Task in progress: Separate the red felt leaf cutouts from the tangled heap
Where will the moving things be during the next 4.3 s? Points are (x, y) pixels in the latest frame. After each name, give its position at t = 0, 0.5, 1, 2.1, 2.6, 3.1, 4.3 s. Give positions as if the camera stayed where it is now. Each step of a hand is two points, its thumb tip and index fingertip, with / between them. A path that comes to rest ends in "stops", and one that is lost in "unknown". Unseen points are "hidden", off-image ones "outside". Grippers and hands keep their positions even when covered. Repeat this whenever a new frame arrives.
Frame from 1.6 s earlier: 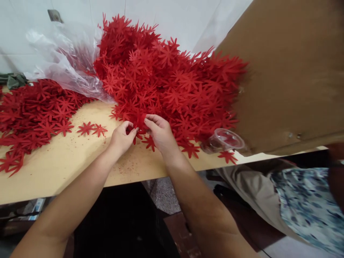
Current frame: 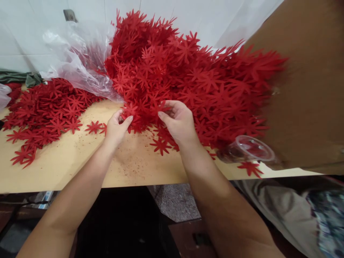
red felt leaf cutout stack: (130, 113) (133, 119) (138, 118) (136, 118) (140, 120) (138, 120) (134, 121)
left hand: (132, 117)/(129, 110) (135, 121)/(136, 113) (139, 124)/(134, 109) (130, 115)/(128, 117) (138, 118)/(132, 125) (133, 115)/(133, 122) (131, 115)/(131, 115)
right hand: (156, 113)/(161, 106) (131, 120)/(133, 117) (139, 119)/(142, 116) (142, 119)/(144, 120) (135, 122)/(139, 120) (140, 119)/(144, 117) (135, 124)/(138, 122)

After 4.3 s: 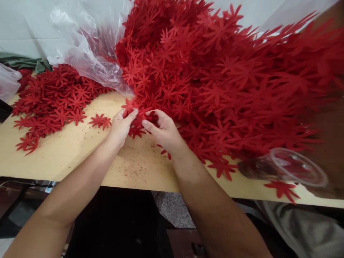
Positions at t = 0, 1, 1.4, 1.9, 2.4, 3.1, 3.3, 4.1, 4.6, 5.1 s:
red felt leaf cutout stack: (141, 117) (152, 114) (150, 115) (147, 116) (150, 115) (147, 114) (141, 116) (145, 117) (151, 117) (153, 113)
left hand: (138, 110)/(138, 110) (139, 114)/(123, 95) (153, 118)/(150, 110) (128, 108)/(130, 108) (147, 116)/(147, 111) (142, 109)/(143, 112) (136, 109)/(136, 110) (144, 119)/(143, 122) (150, 123)/(151, 118) (143, 120)/(144, 118)
right hand: (141, 120)/(145, 118) (156, 107)/(160, 120) (156, 108)/(154, 119) (144, 117)/(147, 118) (153, 109)/(154, 124) (145, 116)/(143, 118) (141, 119)/(140, 120) (144, 118)/(146, 118) (159, 110)/(161, 112) (161, 109)/(166, 111)

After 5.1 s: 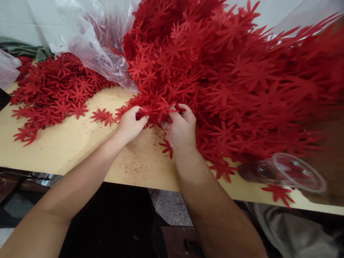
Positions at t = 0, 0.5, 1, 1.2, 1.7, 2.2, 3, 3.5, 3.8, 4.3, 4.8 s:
red felt leaf cutout stack: (157, 110) (152, 110) (151, 112) (152, 111) (148, 113) (155, 111) (147, 117) (153, 114) (149, 114) (154, 113) (156, 112)
left hand: (147, 116)/(148, 114) (144, 105)/(142, 106) (151, 116)/(152, 116) (149, 114)/(148, 116) (150, 112)/(145, 121) (158, 117)/(151, 125) (149, 113)/(144, 123) (150, 117)/(151, 117) (151, 116)/(148, 122) (146, 118)/(149, 113) (148, 111)/(147, 115)
right hand: (167, 107)/(171, 109) (168, 103)/(166, 109) (155, 111)/(157, 112) (159, 108)/(161, 110) (148, 117)/(150, 115) (161, 108)/(167, 110) (149, 115)/(148, 114) (162, 106)/(157, 111) (150, 115)/(152, 117) (162, 106)/(165, 116) (165, 105)/(165, 115)

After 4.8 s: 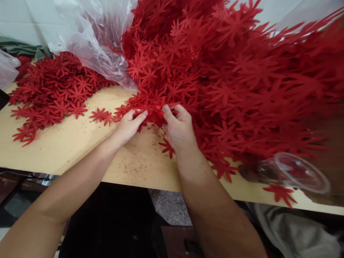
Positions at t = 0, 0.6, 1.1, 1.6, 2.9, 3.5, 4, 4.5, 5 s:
red felt leaf cutout bunch: hidden (172, 112) (147, 107) (163, 107) (150, 111) (159, 109) (153, 109) (160, 110) (155, 108)
left hand: (147, 111)/(147, 115) (147, 117)/(145, 119) (134, 113)/(136, 95) (166, 107)/(165, 107) (141, 99)/(141, 108) (156, 105)/(156, 107) (148, 109)/(145, 114) (149, 114)/(149, 112) (148, 107)/(150, 101)
right hand: (165, 104)/(164, 115) (169, 103)/(165, 110) (158, 107)/(161, 104) (174, 94)/(161, 115) (157, 106)/(162, 113) (159, 108)/(162, 111) (152, 108)/(156, 109) (164, 102)/(164, 110) (155, 108)/(160, 109)

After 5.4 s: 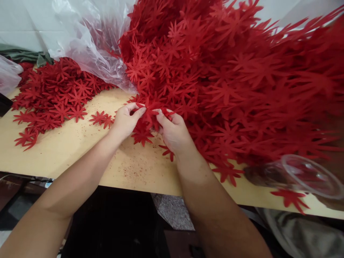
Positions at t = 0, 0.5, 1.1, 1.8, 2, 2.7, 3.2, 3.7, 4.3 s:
red felt leaf cutout bunch: (150, 113) (151, 115) (148, 105) (156, 111) (154, 112) (156, 115) (154, 107) (163, 116) (163, 111)
left hand: (146, 108)/(145, 112) (152, 107)/(140, 119) (149, 114)/(144, 111) (142, 106)/(139, 100) (140, 101)/(140, 93) (101, 84)/(118, 84) (159, 106)/(157, 97) (141, 92)/(138, 100) (160, 116)/(156, 108)
right hand: (155, 109)/(152, 113) (154, 112)/(152, 116) (156, 109)/(155, 112) (169, 102)/(171, 115) (161, 107)/(167, 116) (157, 108)/(161, 116) (151, 115)/(155, 117) (153, 112)/(155, 118) (177, 97)/(164, 103)

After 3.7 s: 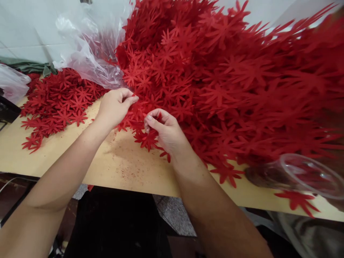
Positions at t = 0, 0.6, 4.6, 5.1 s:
left hand: (136, 97)/(133, 104) (154, 119)/(151, 111) unknown
right hand: (146, 116)/(149, 121) (169, 101)/(159, 106) unknown

